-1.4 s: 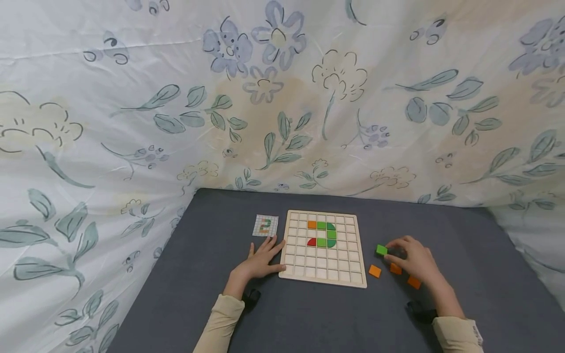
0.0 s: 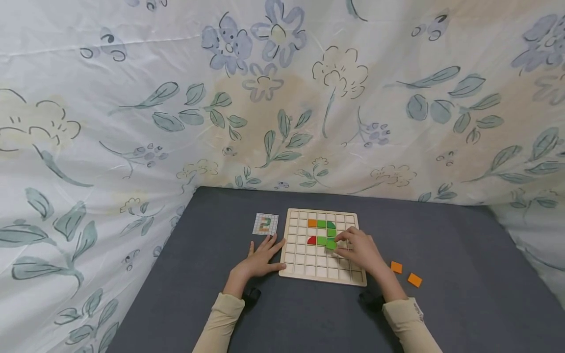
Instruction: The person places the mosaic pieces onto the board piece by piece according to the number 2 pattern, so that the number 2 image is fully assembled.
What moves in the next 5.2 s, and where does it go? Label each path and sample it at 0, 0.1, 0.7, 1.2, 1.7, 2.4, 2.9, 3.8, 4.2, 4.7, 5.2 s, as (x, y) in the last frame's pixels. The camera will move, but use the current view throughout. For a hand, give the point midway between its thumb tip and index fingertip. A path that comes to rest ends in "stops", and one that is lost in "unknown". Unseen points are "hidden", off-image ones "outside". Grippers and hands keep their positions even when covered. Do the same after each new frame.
green square tile: (331, 245) (328, 245) (316, 247) (312, 249) stops
right hand: (336, 249) (334, 249) (320, 251) (316, 252) (316, 252) (325, 250) (338, 250) (366, 260) (375, 263) (378, 271) (381, 272)

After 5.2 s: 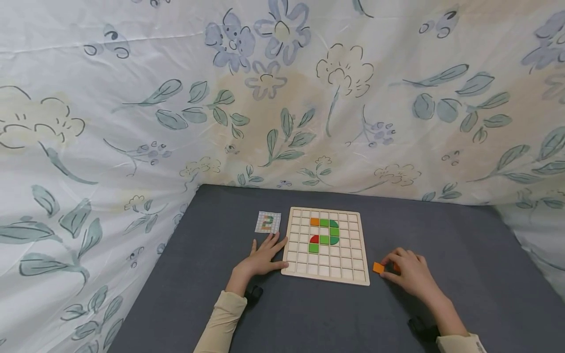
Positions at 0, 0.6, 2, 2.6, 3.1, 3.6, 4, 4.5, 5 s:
orange square tile: (379, 268) (376, 259) (332, 251) (318, 255) (314, 257) stops
right hand: (384, 272) (381, 263) (336, 255) (322, 258) (317, 260) (316, 262) (317, 262) (322, 258) (334, 256)

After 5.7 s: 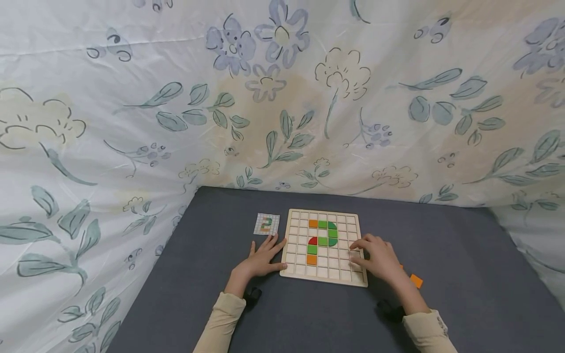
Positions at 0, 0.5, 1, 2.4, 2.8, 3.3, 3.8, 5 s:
orange square tile: hidden hidden hidden (397, 266) (395, 266) (386, 259) (364, 254) (331, 255)
right hand: (353, 256) (367, 258) (379, 260) (403, 272) (402, 273) (393, 264) (371, 260) (336, 260)

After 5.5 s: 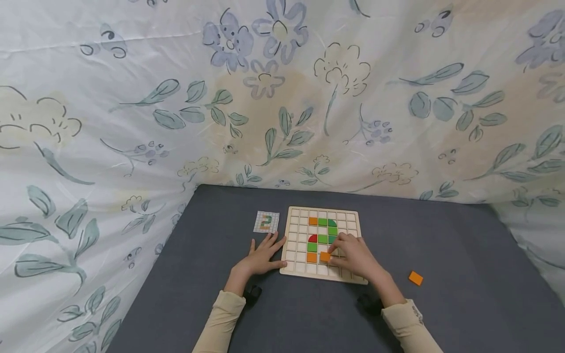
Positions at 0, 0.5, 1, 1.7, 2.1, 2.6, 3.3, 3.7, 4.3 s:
right hand: (330, 260) (327, 263) (329, 261) (343, 260) (354, 260) (370, 261) (389, 266) (396, 270) (409, 276)

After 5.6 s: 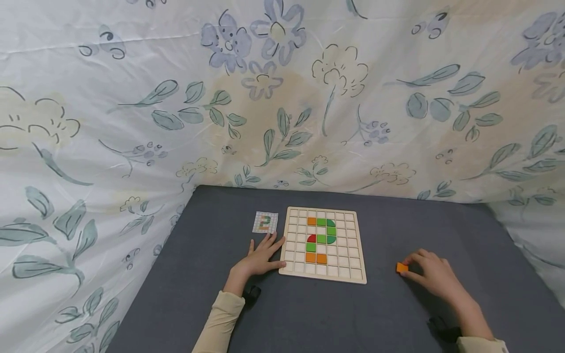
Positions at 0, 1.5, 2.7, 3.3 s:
orange square tile: (402, 268) (364, 256) (337, 259) hidden
right hand: (404, 273) (367, 260) (339, 262) unknown

